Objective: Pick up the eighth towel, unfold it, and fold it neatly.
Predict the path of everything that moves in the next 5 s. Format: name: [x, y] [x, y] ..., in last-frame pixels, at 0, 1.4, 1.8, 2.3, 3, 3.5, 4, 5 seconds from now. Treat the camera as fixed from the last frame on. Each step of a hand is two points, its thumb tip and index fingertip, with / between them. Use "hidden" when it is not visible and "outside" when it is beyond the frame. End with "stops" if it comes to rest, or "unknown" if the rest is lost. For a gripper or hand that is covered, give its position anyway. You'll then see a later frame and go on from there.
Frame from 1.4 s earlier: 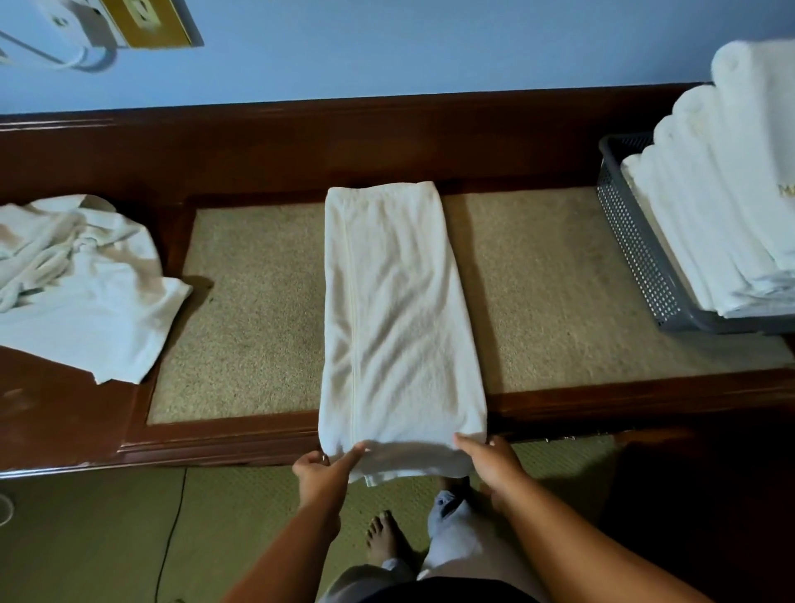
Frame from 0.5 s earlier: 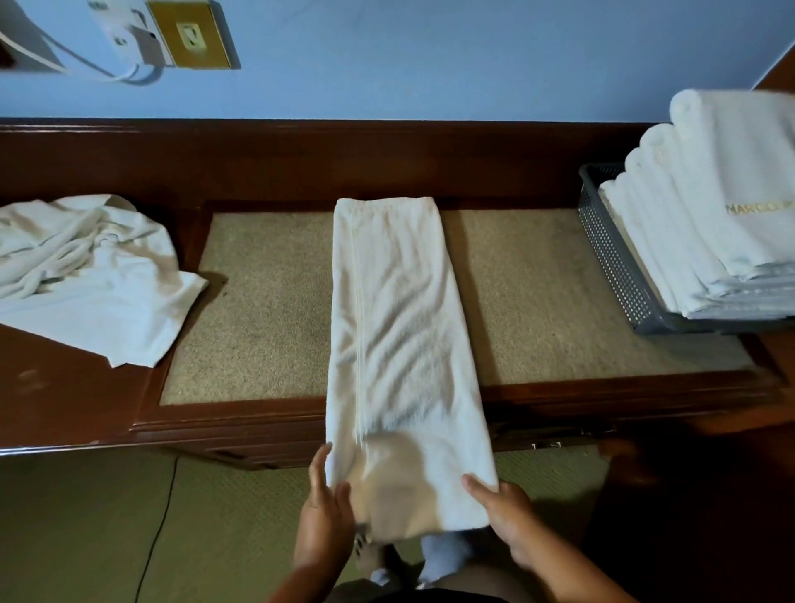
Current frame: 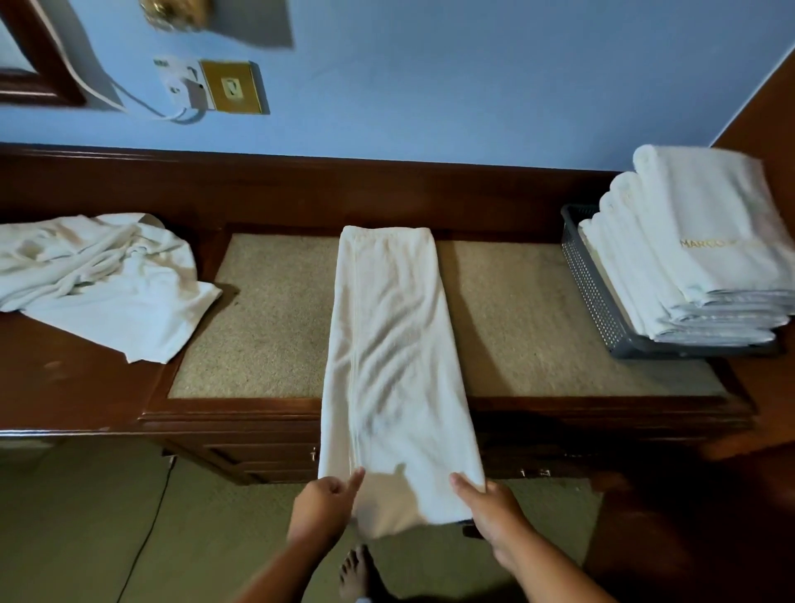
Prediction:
white hotel towel: [395, 379] [414, 454] [400, 449] [407, 425] [431, 366] [411, 322] [397, 315] [395, 311]
left hand: [360, 469]/[345, 511] [355, 594]/outside [343, 567]/[359, 564] [373, 593]/[376, 525] [371, 423]/[372, 410] [356, 304]/[364, 302] [354, 259]/[354, 268] [352, 257]/[346, 261]
right hand: [451, 477]/[456, 489] [504, 577]/[524, 528] [502, 564]/[491, 563] [518, 524]/[492, 501] [520, 395]/[522, 391] [482, 288]/[479, 289] [446, 254]/[446, 256] [436, 259]/[440, 261]

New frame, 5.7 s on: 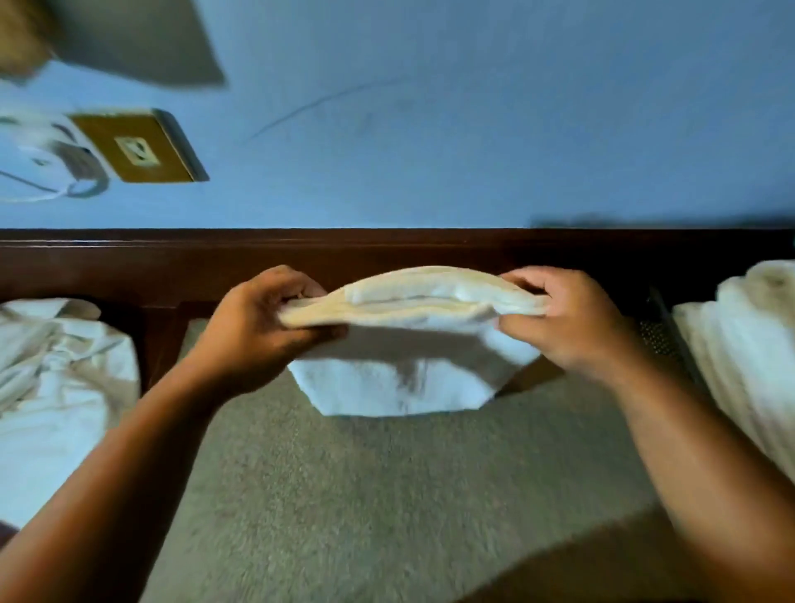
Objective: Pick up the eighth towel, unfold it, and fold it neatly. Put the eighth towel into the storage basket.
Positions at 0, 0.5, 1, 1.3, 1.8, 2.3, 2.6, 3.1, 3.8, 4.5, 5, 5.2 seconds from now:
white hotel towel: [414, 342] [379, 450] [380, 448] [382, 451] [381, 453] [382, 485] [384, 517] [386, 545] [388, 548] [388, 485] [385, 490] [386, 508]
left hand: [342, 332]/[329, 311] [322, 593]/[314, 555] [312, 520]/[310, 531] [310, 537]/[293, 543] [320, 535]/[314, 547] [313, 563]/[310, 583] outside outside [368, 587]/[341, 502] [370, 419]/[355, 383] [338, 434]/[311, 401] [338, 520]/[293, 474]
right hand: [501, 324]/[492, 284] [450, 567]/[455, 522] [459, 505]/[472, 518] [456, 521]/[481, 499] [452, 521]/[468, 528] [464, 551]/[469, 572] [468, 600]/outside outside [425, 570]/[435, 495] [403, 420]/[430, 380] [416, 434]/[457, 403] [429, 502]/[478, 483]

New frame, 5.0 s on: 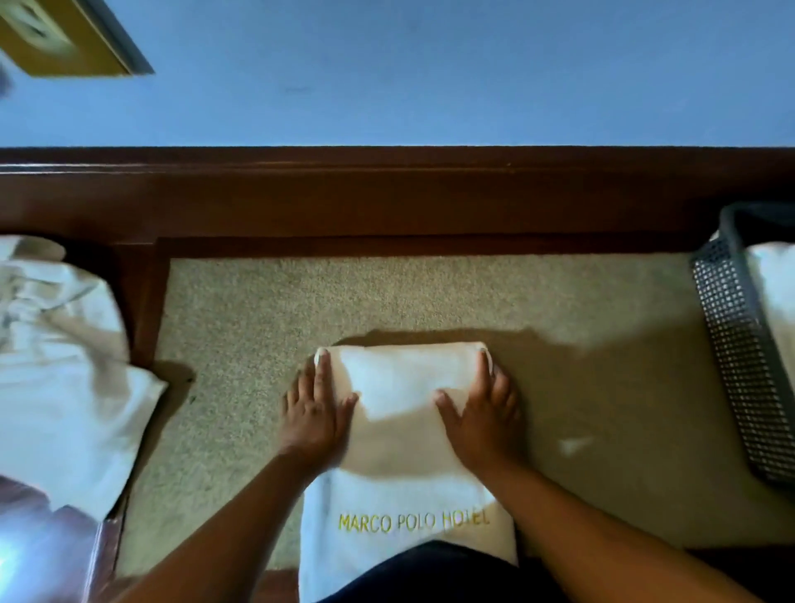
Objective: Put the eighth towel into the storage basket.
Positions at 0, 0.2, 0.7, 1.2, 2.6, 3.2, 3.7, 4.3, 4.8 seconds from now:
white hotel towel: [405, 450] [406, 464] [419, 494] [665, 553] outside outside outside outside outside
left hand: [352, 393]/[320, 355] [357, 482]/[306, 431] [375, 576]/[376, 537] outside/[587, 522] outside outside outside outside outside
right hand: [438, 394]/[482, 357] [451, 462]/[501, 438] [486, 541]/[478, 527] outside outside outside outside outside outside

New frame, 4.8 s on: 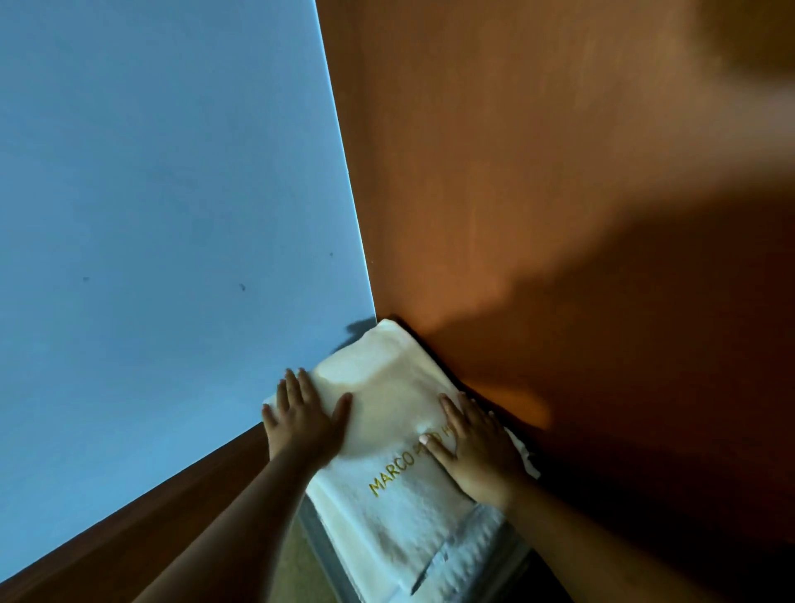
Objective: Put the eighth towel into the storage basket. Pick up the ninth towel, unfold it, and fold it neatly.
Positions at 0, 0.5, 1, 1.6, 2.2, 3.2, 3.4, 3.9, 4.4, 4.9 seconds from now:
left hand: [346, 393]/[297, 370] [433, 521]/[393, 450] outside/[212, 601] outside unknown
right hand: [428, 437]/[442, 391] [459, 443]/[466, 415] [339, 498]/[354, 463] outside unknown

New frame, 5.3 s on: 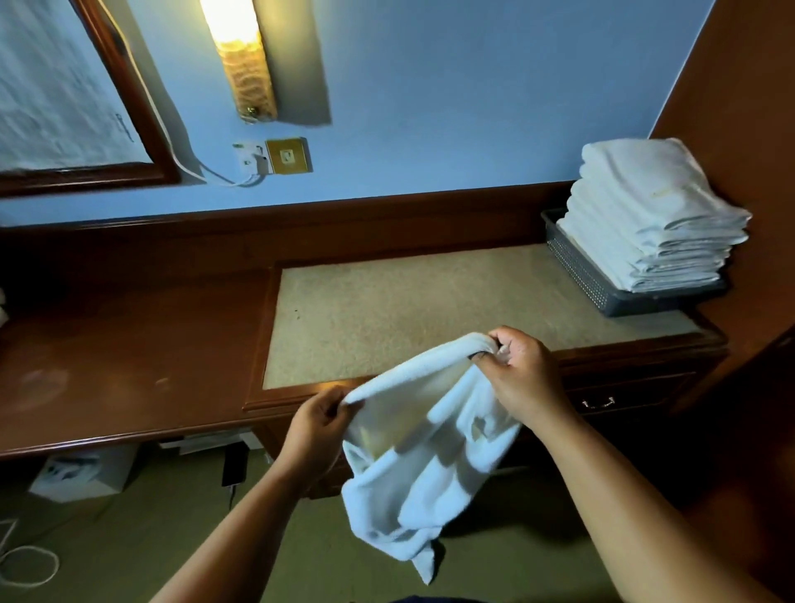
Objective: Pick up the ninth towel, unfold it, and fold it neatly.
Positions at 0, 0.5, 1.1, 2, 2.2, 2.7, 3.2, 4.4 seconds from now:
white hotel towel: [420, 448] [412, 481] [434, 427] [436, 440] [421, 455] [445, 466] [435, 442] [451, 461]
left hand: [359, 400]/[363, 409] [410, 374]/[425, 363] [299, 398]/[318, 384] [371, 396]/[373, 393] [318, 412]/[335, 400] [376, 414]/[396, 395] [335, 360]/[345, 361] [369, 384]/[385, 377]
right hand: [474, 352]/[491, 362] [422, 384]/[428, 376] [524, 290]/[540, 310] [493, 318]/[505, 336] [504, 348]/[526, 361] [492, 379]/[491, 385] [484, 381]/[505, 390] [491, 356]/[510, 381]

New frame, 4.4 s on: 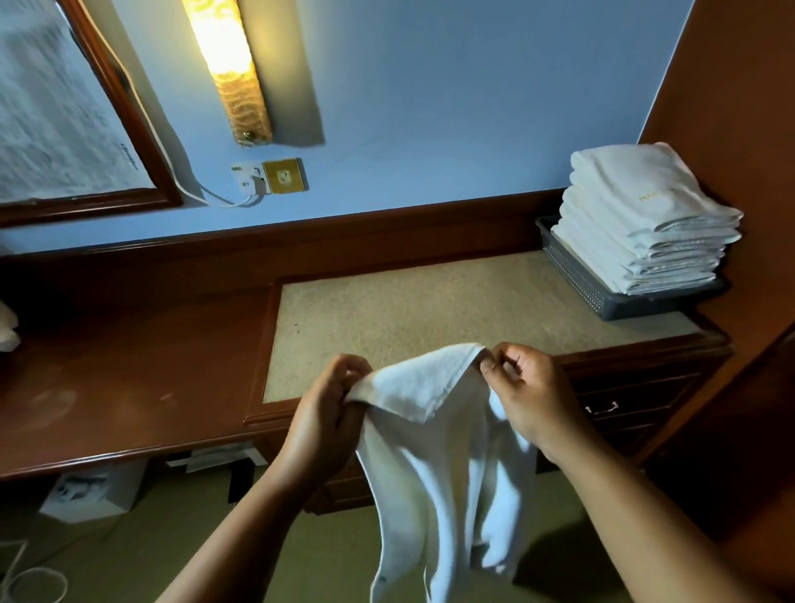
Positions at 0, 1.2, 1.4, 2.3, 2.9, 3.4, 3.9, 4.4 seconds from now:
white hotel towel: [437, 460] [378, 453] [355, 443] [221, 415] [292, 385] [461, 358] [476, 377] [494, 408]
left hand: [357, 387]/[370, 379] [367, 362]/[379, 367] [340, 352]/[356, 357] [261, 312]/[273, 315] [320, 312]/[319, 311] [408, 364]/[403, 370] [417, 354]/[423, 358] [409, 412]/[411, 405]
right hand: [474, 356]/[495, 381] [423, 357]/[424, 357] [390, 366]/[370, 346] [278, 312]/[284, 311] [321, 289]/[324, 287] [491, 247]/[499, 242] [553, 309]/[542, 314] [533, 312]/[533, 321]

